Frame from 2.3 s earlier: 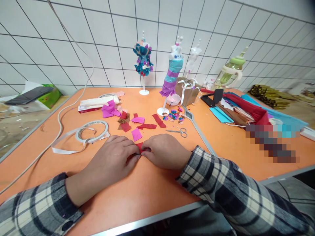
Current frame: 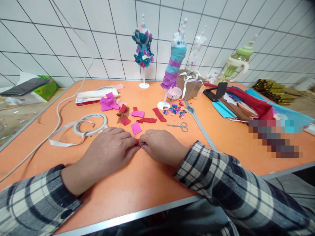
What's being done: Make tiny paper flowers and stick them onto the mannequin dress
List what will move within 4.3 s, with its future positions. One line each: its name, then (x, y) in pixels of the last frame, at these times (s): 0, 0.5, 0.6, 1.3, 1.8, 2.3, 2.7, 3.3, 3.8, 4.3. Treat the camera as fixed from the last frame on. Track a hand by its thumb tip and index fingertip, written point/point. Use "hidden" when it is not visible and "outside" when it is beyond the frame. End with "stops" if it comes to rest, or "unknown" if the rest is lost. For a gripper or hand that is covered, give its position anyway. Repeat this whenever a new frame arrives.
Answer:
small pink crepe paper square: (136, 128) (136, 128) (136, 128) (136, 128) (136, 128) (136, 128) (136, 128) (136, 136) stops
right hand: (142, 144)/(143, 146) (142, 144)/(142, 144) (143, 144)/(143, 145) (143, 143)/(143, 144) (143, 144)/(142, 143) (143, 143)/(143, 143) (142, 139)/(140, 137) (141, 140)/(139, 140) (140, 142)/(140, 145) (140, 142)/(141, 144)

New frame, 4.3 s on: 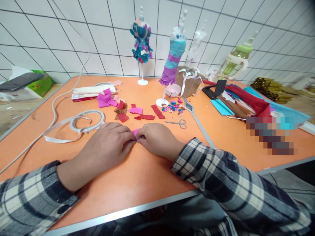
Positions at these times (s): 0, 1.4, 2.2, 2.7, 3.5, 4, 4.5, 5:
small pink crepe paper square: (135, 133) (136, 135) (137, 137) (137, 137) (136, 138) (137, 139) stops

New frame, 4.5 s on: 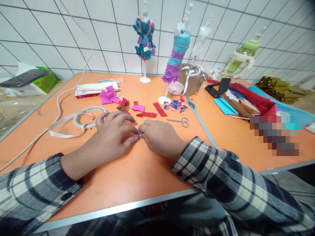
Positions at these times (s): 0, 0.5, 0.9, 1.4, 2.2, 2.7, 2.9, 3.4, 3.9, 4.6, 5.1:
small red crepe paper piece: hidden hidden (138, 133) (134, 126) (134, 124) (137, 124) (139, 122) (143, 130) (144, 130) (140, 128) (142, 140)
thin white wire: hidden hidden hidden hidden (175, 107) (145, 141) (142, 137) (143, 138) (144, 136) (138, 127) (140, 136)
left hand: (137, 135)/(136, 135) (135, 136)/(135, 139) (133, 131)/(132, 134) (132, 126)/(129, 130) (133, 125)/(130, 128) (137, 126)/(134, 130) (138, 125)/(136, 129) (139, 131)/(140, 134) (139, 133)/(140, 135) (138, 128)/(138, 132) (138, 136)/(137, 141)
right hand: (143, 132)/(142, 133) (142, 135)/(142, 134) (159, 118)/(157, 118) (181, 118)/(182, 121) (174, 106)/(176, 106) (140, 139)/(144, 134) (139, 139)/(144, 129) (139, 137)/(144, 129) (140, 136)/(145, 133) (135, 133)/(141, 126) (140, 139)/(143, 135)

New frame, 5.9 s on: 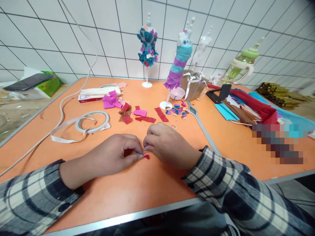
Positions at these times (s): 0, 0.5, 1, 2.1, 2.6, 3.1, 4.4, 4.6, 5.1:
small red crepe paper piece: (147, 157) (145, 147) (142, 134) (144, 170) (145, 148) (145, 147) (142, 141) (142, 140) (139, 146)
thin white wire: (144, 153) (142, 145) (140, 137) (141, 166) hidden hidden hidden hidden hidden
left hand: (142, 154)/(141, 159) (139, 148)/(137, 151) (139, 136)/(137, 139) (142, 167)/(141, 174) (136, 147)/(141, 151) (137, 147)/(140, 150) (140, 147)/(141, 149) (140, 145)/(141, 145) (138, 147)/(144, 146)
right hand: (144, 147)/(148, 148) (145, 142)/(147, 145) (146, 138)/(149, 142) (141, 157)/(142, 161) (140, 153)/(145, 145) (143, 148)/(144, 148) (145, 146)/(139, 144) (145, 144)/(142, 133) (140, 147)/(142, 146)

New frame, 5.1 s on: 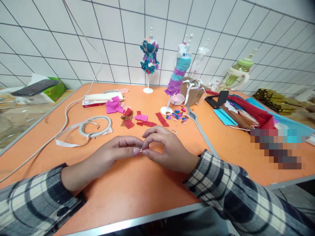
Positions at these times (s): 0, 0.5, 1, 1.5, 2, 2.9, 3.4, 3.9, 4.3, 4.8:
small red crepe paper piece: (141, 151) (146, 138) (137, 143) (142, 150) (143, 146) (137, 137) (136, 135) (137, 136) (141, 141) (140, 141)
small metal scissors: hidden (173, 131) (173, 131) (173, 131) (173, 131) (163, 134) (163, 136) (149, 140) (147, 147) (147, 148)
left hand: (140, 152)/(146, 150) (142, 140)/(142, 133) (144, 147)/(143, 148) (146, 150)/(143, 152) (144, 146)/(144, 149) (140, 138)/(137, 140) (138, 137)/(137, 140) (140, 138)/(137, 140) (141, 144)/(141, 146) (142, 144)/(140, 146)
right hand: (142, 151)/(144, 151) (144, 135)/(146, 138) (140, 147)/(138, 143) (143, 152)/(144, 150) (145, 145)/(145, 143) (176, 137)/(170, 137) (167, 136)/(159, 136) (145, 160)/(150, 144) (144, 168)/(149, 152) (145, 168)/(150, 154)

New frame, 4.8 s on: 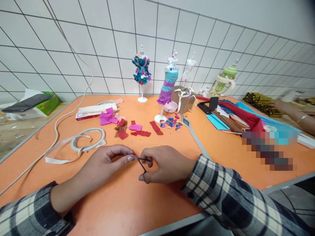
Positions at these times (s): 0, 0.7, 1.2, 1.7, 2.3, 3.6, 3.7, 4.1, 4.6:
right hand: (139, 182)/(145, 166) (143, 176)/(147, 167) (144, 175)/(148, 167) (144, 176)/(147, 168) (144, 176)/(147, 168) (145, 171)/(147, 165) (145, 170)/(147, 164) (141, 175)/(146, 166) (142, 177)/(146, 170)

